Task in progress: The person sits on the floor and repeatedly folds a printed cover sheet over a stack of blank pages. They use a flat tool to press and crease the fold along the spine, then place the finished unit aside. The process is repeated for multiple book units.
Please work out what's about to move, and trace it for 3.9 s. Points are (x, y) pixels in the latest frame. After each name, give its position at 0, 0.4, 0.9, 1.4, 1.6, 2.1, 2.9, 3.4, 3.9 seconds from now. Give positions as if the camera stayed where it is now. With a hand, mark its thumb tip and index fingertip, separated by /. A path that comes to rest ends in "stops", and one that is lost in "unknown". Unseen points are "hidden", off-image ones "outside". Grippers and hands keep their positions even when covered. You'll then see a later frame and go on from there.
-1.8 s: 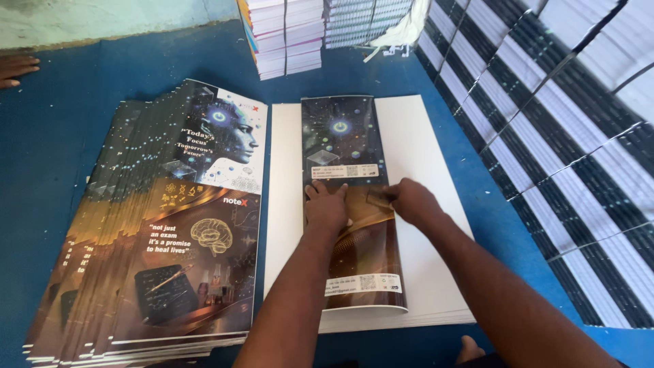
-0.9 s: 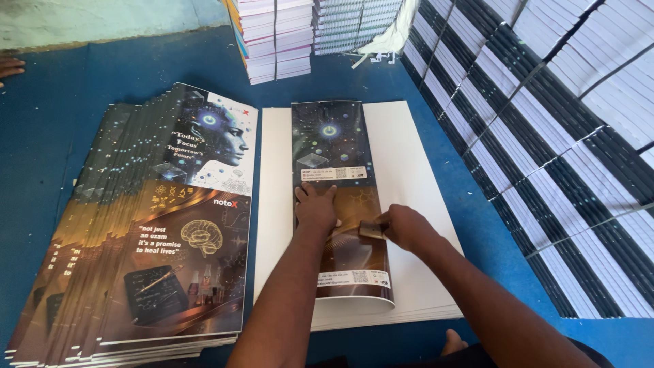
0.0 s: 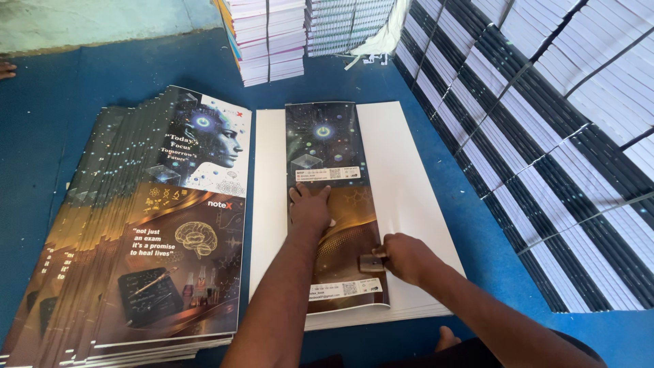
flat wooden creasing tool: (374, 263) (378, 280) (381, 296) (383, 300) (395, 280) (458, 216) (490, 234) stops
printed notebook cover sheet: (333, 199) (334, 199) (333, 199) (333, 199) (333, 199) (331, 199) (331, 202) (327, 197) (309, 188)
left hand: (333, 223)/(328, 185) (333, 224)/(327, 185) (333, 224)/(327, 184) (333, 224)/(326, 184) (332, 224)/(325, 184) (331, 223)/(325, 185) (331, 228)/(324, 196) (381, 226)/(337, 199) (345, 207)/(324, 184)
right hand: (384, 266)/(375, 256) (389, 280)/(376, 272) (383, 292)/(366, 280) (402, 307)/(384, 290) (406, 290)/(400, 275) (455, 218)/(459, 220) (373, 223)/(378, 214) (383, 195)/(363, 214) (386, 194)/(361, 213)

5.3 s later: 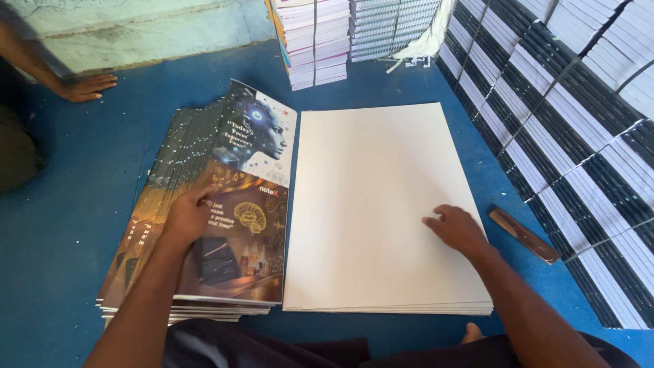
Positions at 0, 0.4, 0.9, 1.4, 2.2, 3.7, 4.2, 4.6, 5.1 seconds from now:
printed notebook cover sheet: (382, 199) (382, 200) (384, 199) (394, 199) (400, 199) (416, 196) (404, 195) (398, 198) (389, 199)
left hand: (212, 202)/(216, 186) (208, 223)/(208, 196) (238, 224)/(231, 205) (289, 216)/(291, 216) (313, 225)/(306, 209) (345, 228)/(336, 209) (341, 229)/(336, 211) (339, 227)/(342, 212) (357, 211)/(353, 219)
right hand: (426, 220)/(438, 212) (453, 228)/(477, 228) (459, 227)/(484, 226) (475, 209)/(483, 204) (480, 190)/(478, 199) (417, 196)/(414, 172) (389, 217)/(400, 183) (377, 225)/(385, 192) (367, 221)/(376, 192)

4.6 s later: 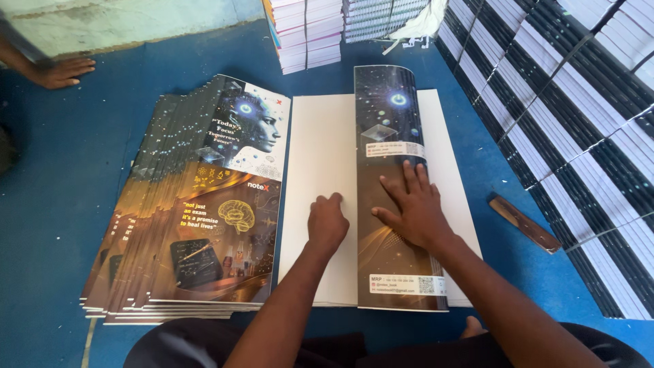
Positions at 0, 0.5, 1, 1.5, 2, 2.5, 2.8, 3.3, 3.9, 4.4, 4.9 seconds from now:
printed notebook cover sheet: (396, 184) (387, 185) (382, 182) (379, 185) (378, 187) stops
left hand: (335, 214)/(339, 199) (353, 198)/(350, 206) (348, 198)/(340, 206) (341, 202)/(331, 201) (332, 203)/(329, 198) (339, 205)/(329, 198) (339, 206)/(324, 197) (336, 207)/(324, 196) (338, 208)/(324, 197) (337, 207)/(325, 197) (332, 202)/(334, 185)
right hand: (374, 212)/(382, 178) (364, 208)/(373, 178) (391, 181)/(404, 153) (383, 187)/(397, 158) (381, 189)/(396, 160) (380, 190)/(394, 161) stops

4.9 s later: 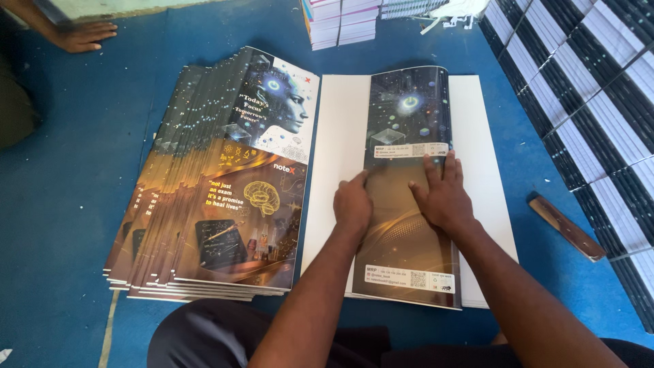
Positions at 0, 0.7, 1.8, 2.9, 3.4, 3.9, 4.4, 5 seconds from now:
flat wooden creasing tool: (566, 226) (566, 226) (565, 209) (432, 198) (430, 203) (434, 184) (436, 157) (436, 127)
printed notebook cover sheet: (409, 181) (407, 175) (402, 173) stops
left hand: (361, 190)/(363, 172) (397, 208)/(384, 182) (401, 220)/(394, 174) (398, 224)/(394, 170) (398, 224)/(393, 168) (398, 224)/(393, 167) (400, 225)/(394, 168) (403, 220)/(394, 165)
right hand: (411, 185)/(427, 154) (408, 186)/(424, 160) (533, 203)/(545, 197) (436, 210)/(426, 186) (438, 215)/(423, 192) (443, 193)/(430, 174) (449, 166)/(434, 149) (449, 140)/(438, 118)

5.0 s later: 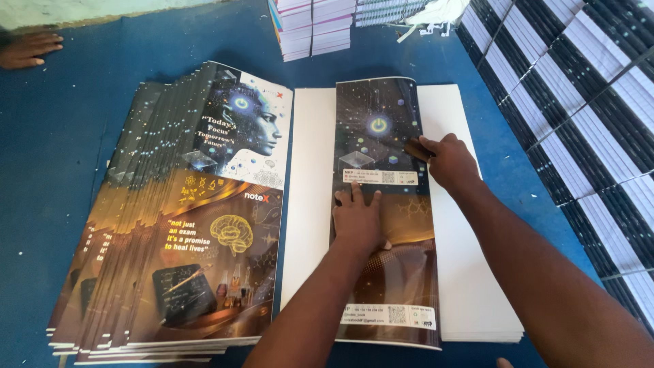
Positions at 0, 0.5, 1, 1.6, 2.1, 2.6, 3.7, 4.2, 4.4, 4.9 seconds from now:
flat wooden creasing tool: (420, 151) (424, 122) (424, 101) (420, 87) (420, 110) (424, 149) (422, 195) (427, 233) (427, 246) (428, 274)
right hand: (433, 159)/(421, 137) (434, 130)/(424, 113) (431, 110)/(428, 98) (426, 88)/(423, 80) (432, 118)/(422, 103) (435, 154)/(425, 138) (430, 195)/(418, 179) (439, 231)/(422, 213) (440, 246)/(422, 227) (439, 272)/(421, 252)

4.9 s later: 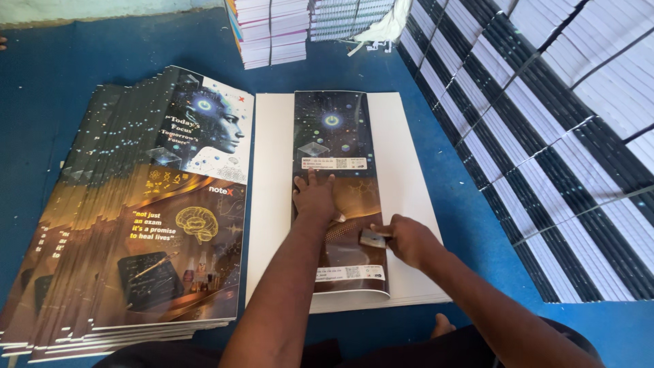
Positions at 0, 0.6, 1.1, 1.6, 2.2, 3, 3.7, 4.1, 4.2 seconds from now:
flat wooden creasing tool: (376, 239) (381, 269) (387, 288) (394, 289) (458, 227) (481, 240) stops
printed notebook cover sheet: (336, 184) (338, 183) (342, 182) (340, 181) (339, 181) (338, 182) (312, 171) (284, 151) (267, 159)
left hand: (341, 223)/(333, 174) (343, 222)/(334, 174) (344, 221)/(336, 172) (343, 220)/(335, 171) (342, 219)/(331, 171) (340, 196)/(334, 196) (337, 183)/(332, 181) (277, 157)/(273, 158) (250, 153)/(249, 155)
right hand: (388, 244)/(372, 228) (391, 273)/(373, 260) (400, 284)/(375, 279) (408, 292)/(392, 283) (450, 225)/(472, 227) (373, 225)/(370, 216) (381, 236)/(367, 210) (376, 236)/(371, 214) (376, 234)/(372, 213)

